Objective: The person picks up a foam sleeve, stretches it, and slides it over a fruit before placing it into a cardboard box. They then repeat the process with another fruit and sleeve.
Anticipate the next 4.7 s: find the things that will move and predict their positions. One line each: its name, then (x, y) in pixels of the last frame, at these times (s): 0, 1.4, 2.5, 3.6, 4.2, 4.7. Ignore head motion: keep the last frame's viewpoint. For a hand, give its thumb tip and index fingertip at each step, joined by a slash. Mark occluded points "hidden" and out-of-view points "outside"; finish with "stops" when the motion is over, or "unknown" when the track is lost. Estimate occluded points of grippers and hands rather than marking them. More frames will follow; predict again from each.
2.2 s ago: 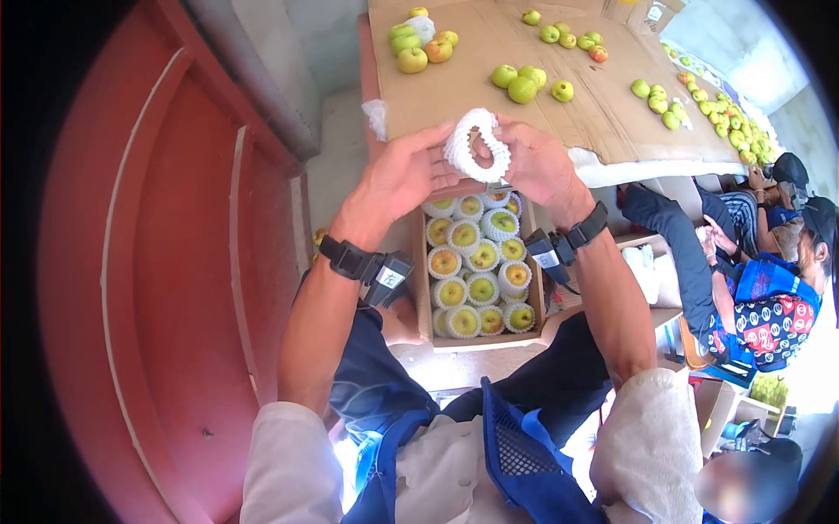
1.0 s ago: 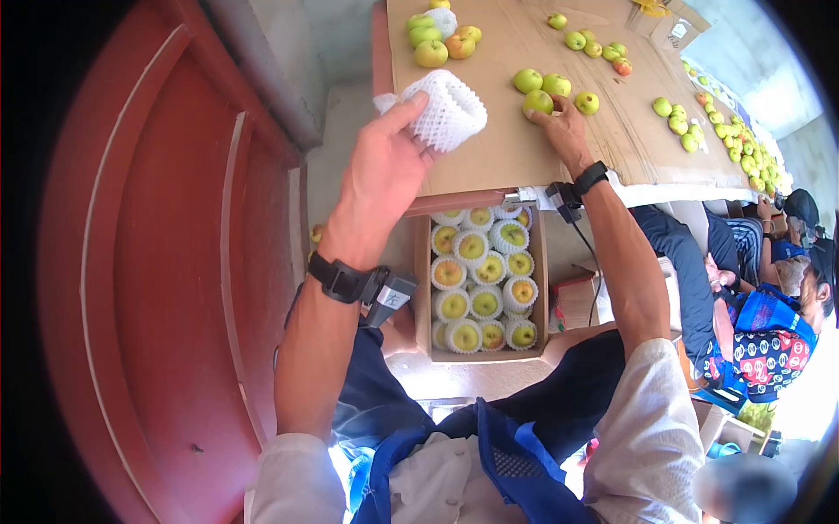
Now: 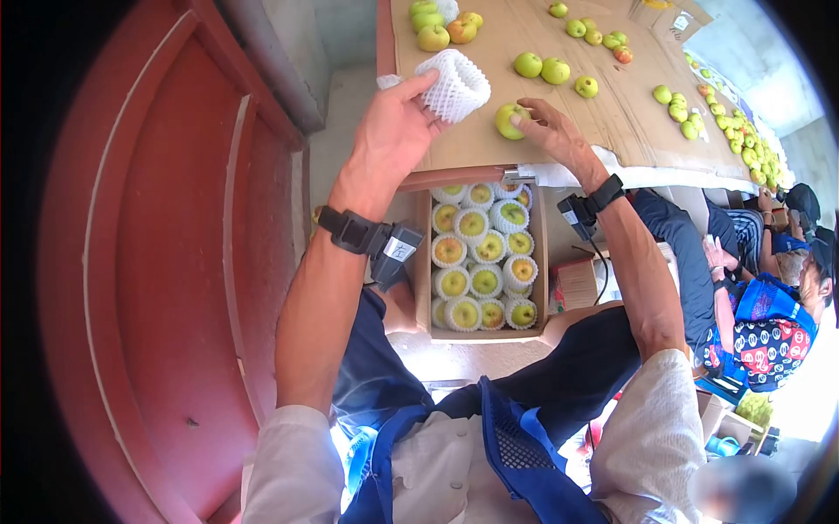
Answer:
white foam net sleeve: (454, 86) (521, 103) (517, 116) (537, 125) (546, 121) (555, 124)
green apple: (511, 121) (526, 127) (519, 116) (540, 121) (548, 117) (556, 122)
left hand: (430, 72)/(442, 67) (491, 86)/(511, 80) (499, 95)/(499, 103) (506, 99)/(514, 104) (513, 99)/(526, 95) (519, 103)/(530, 111)
right hand: (516, 121)/(521, 103) (558, 85)/(536, 84) (535, 101)/(531, 107) (571, 99)/(560, 109) (583, 96)/(573, 100) (585, 96)/(577, 100)

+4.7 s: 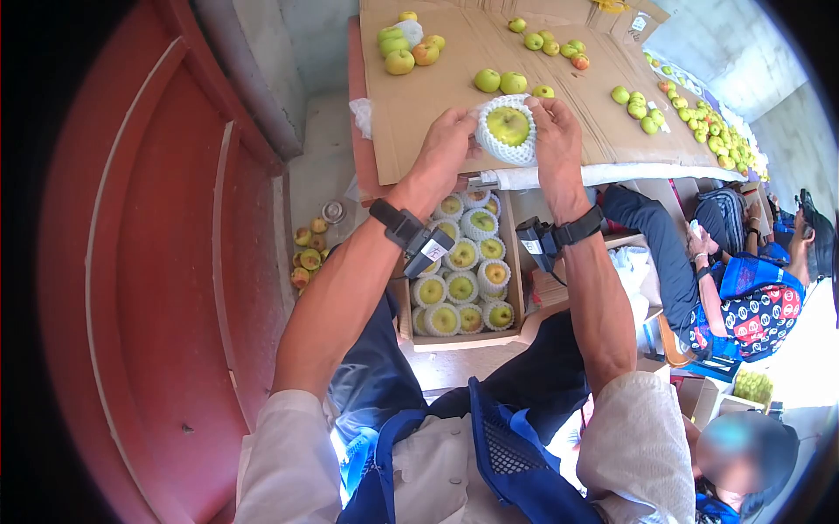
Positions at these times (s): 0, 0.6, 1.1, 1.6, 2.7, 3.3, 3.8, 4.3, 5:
white foam net sleeve: (507, 130) (510, 130) (514, 135) (485, 125) hidden hidden (467, 309) (470, 308) (475, 307)
green apple: (507, 127) (511, 128) (515, 136) (487, 125) hidden hidden (467, 309) (470, 308) (475, 306)
left hand: (473, 114)/(485, 120) (498, 112)/(507, 117) (507, 123)/(514, 123) (481, 117)/(487, 112) unknown
right hand: (532, 100)/(527, 106) (538, 98)/(529, 104) (548, 111)/(523, 110) (533, 111)/(517, 104) unknown

